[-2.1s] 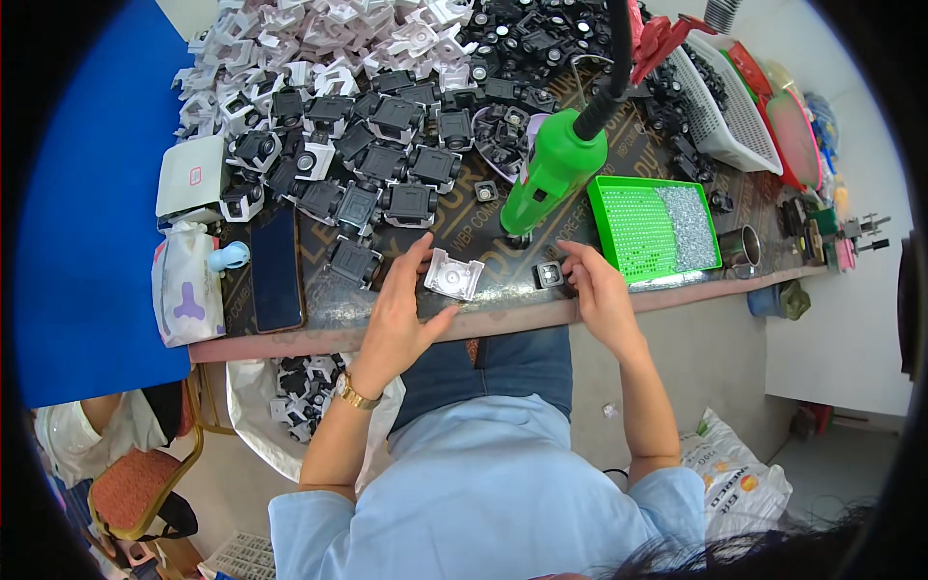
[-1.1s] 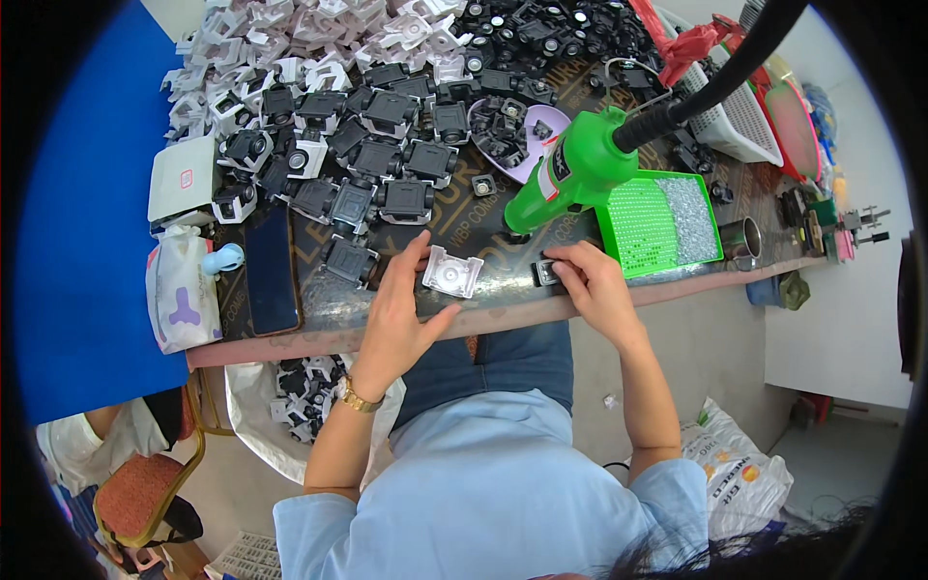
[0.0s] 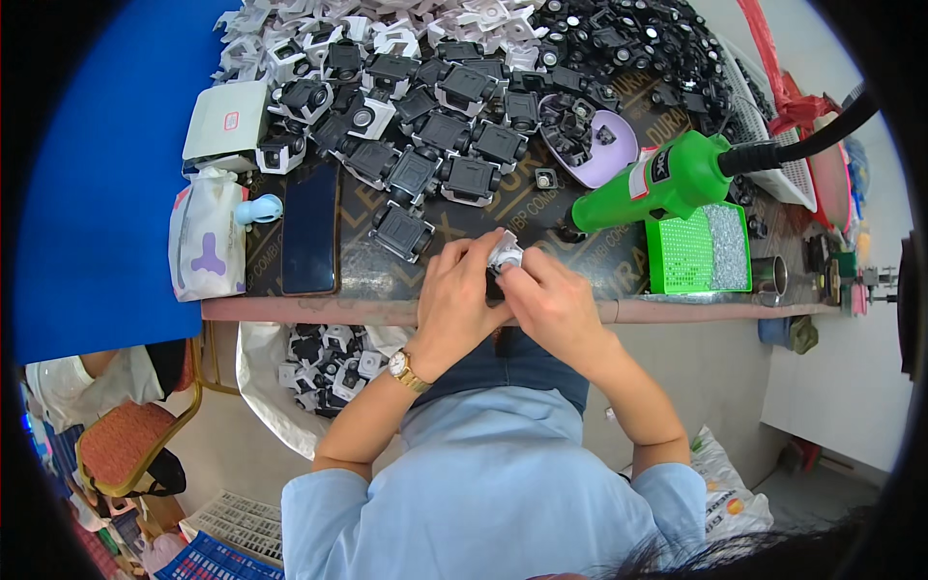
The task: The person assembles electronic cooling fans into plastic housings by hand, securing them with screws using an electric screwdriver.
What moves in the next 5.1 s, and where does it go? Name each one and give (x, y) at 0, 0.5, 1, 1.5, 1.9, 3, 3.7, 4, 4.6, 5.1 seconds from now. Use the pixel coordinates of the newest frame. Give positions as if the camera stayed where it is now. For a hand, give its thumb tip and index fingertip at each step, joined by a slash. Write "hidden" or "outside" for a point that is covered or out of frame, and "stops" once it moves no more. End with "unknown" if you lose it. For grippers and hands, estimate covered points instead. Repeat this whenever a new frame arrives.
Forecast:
white plastic housing: (505, 255) (516, 262) (518, 264) (521, 266) (519, 270) (521, 267) (512, 262) (505, 263) (496, 266) (498, 268)
black plastic base with wheels: hidden hidden hidden hidden hidden (593, 82) (596, 282) (591, 276) (520, 261) (518, 263)
left hand: (507, 299)/(499, 233) (513, 298)/(496, 227) (510, 298)/(497, 230) (512, 299)/(505, 239) (516, 303)/(509, 246) (512, 303)/(506, 233) (504, 297)/(497, 227) (500, 294)/(486, 221) stops
right hand: (509, 292)/(514, 283) (605, 154)/(604, 142) (582, 164)/(588, 152) (631, 238)/(633, 230) (539, 257)/(546, 246) (588, 85)/(594, 74) (622, 292)/(616, 274) (603, 305)/(605, 279) (540, 298)/(531, 267) (539, 297)/(534, 272)

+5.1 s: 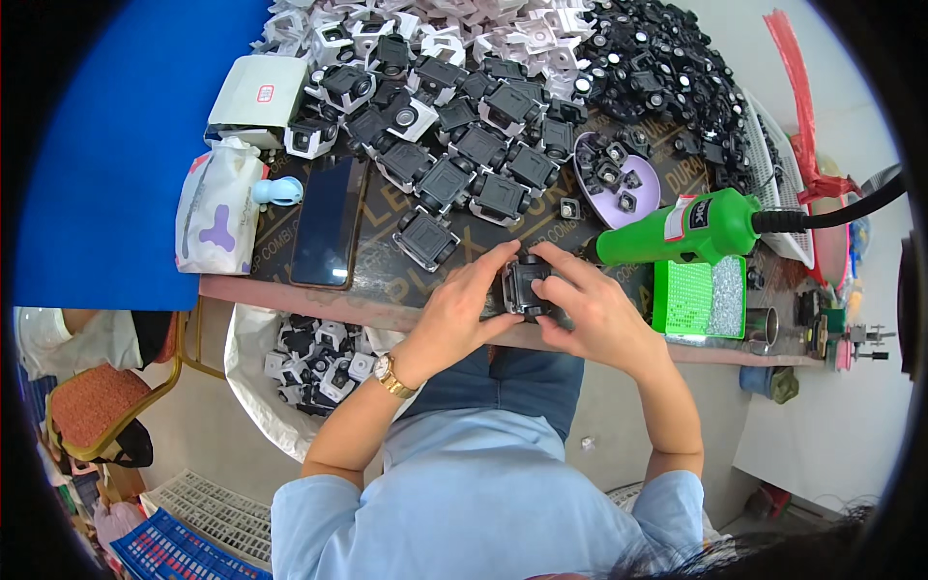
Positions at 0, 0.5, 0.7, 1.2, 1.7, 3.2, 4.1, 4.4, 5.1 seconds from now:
white plastic housing: (512, 287) (521, 295) (436, 215) (329, 221) stops
small black square insert: hidden hidden (588, 311) (581, 310) (574, 310) (604, 299) (587, 313) (587, 313) (545, 293)
black plastic base with wheels: (531, 286) (535, 291) (444, 208) (313, 210) stops
white plastic housing: hidden hidden hidden hidden outside (540, 292) (535, 290) (534, 291) (526, 300)
left hand: (514, 321)/(514, 242) (517, 327)/(515, 285) (455, 253)/(418, 206) (358, 58)/(350, 46) (279, 24)/(274, 17) (528, 324)/(529, 256) (528, 323)/(529, 257) (525, 325)/(526, 252) (528, 329)/(529, 271)
right hand: (549, 321)/(549, 297) (550, 330)/(560, 301) (591, 317)/(599, 304) (581, 312)/(585, 304) (577, 308)/(585, 300) (605, 292)/(601, 280) (615, 305)/(610, 296) (608, 317)/(600, 303) (549, 291)/(559, 282)

